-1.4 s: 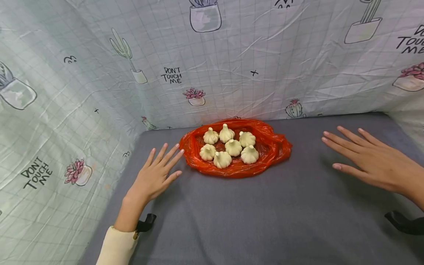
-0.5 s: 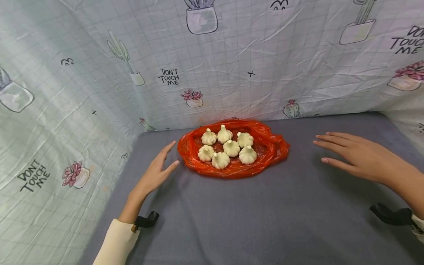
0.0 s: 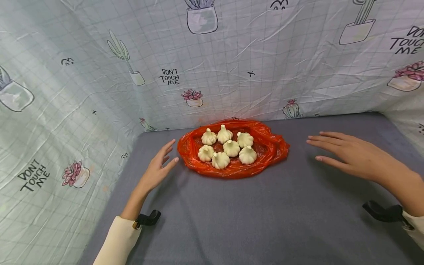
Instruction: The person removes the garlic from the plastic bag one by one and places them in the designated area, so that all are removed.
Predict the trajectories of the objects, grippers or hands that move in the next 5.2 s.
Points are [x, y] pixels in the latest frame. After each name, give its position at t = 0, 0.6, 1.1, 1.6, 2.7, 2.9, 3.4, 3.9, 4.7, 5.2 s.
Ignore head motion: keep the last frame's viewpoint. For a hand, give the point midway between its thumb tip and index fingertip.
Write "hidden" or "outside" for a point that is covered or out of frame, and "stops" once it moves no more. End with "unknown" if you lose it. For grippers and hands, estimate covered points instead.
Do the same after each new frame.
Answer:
left hand: [175, 150] [176, 147] [178, 145] [180, 145] [184, 147] [185, 147] [186, 150] stops
right hand: [312, 153] [300, 150] [290, 150] [279, 147] [253, 144] [251, 146] [247, 148] [245, 149] [247, 151] [249, 151]

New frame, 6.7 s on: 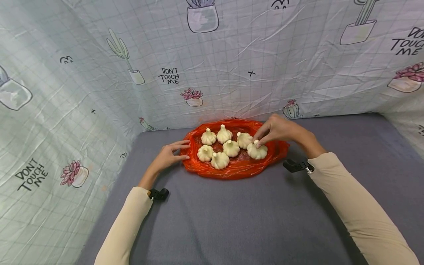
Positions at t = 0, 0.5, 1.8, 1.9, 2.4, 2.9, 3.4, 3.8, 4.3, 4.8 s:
white garlic bulb: [257, 150] [265, 146] [284, 134] [285, 132] [289, 129] [292, 125] [293, 120] stops
right hand: [255, 145] [263, 141] [284, 128] [285, 127] [290, 123] [293, 119] [295, 114] stops

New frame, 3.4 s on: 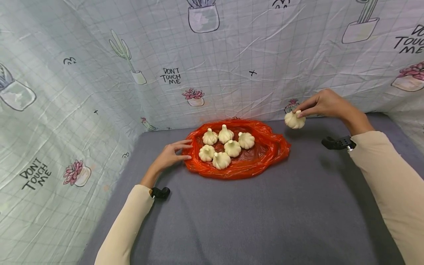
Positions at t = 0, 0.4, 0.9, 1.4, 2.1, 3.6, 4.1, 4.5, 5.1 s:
right hand: [296, 114] [295, 113] [295, 112] [294, 112] [291, 115] [288, 113] [281, 113] [268, 118] [259, 125]

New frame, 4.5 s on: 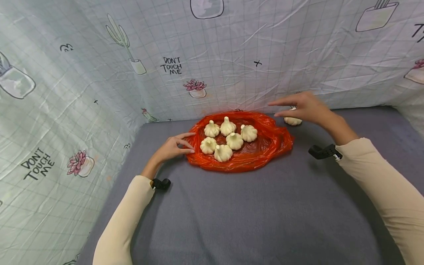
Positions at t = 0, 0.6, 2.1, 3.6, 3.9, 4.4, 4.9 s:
right hand: [273, 111] [264, 119] [218, 144] [217, 152] [218, 151] [217, 146] [221, 141]

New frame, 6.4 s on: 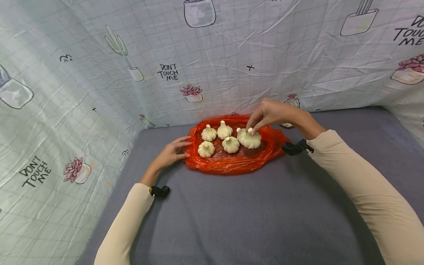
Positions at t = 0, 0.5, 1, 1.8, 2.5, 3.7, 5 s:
white garlic bulb: [251, 139] [261, 137] [268, 134] [286, 128] [304, 120] [307, 116] [308, 117]
right hand: [250, 134] [260, 131] [268, 127] [288, 122] [307, 112] [308, 107] [310, 109]

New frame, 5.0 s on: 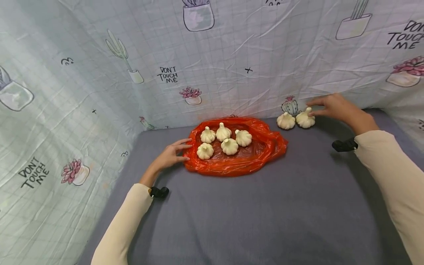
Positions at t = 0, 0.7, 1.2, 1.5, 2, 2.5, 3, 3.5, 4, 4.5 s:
right hand: [307, 111] [284, 116] [268, 128] [260, 130] [246, 131] [241, 131] [240, 130] [237, 132] [237, 133] [239, 137]

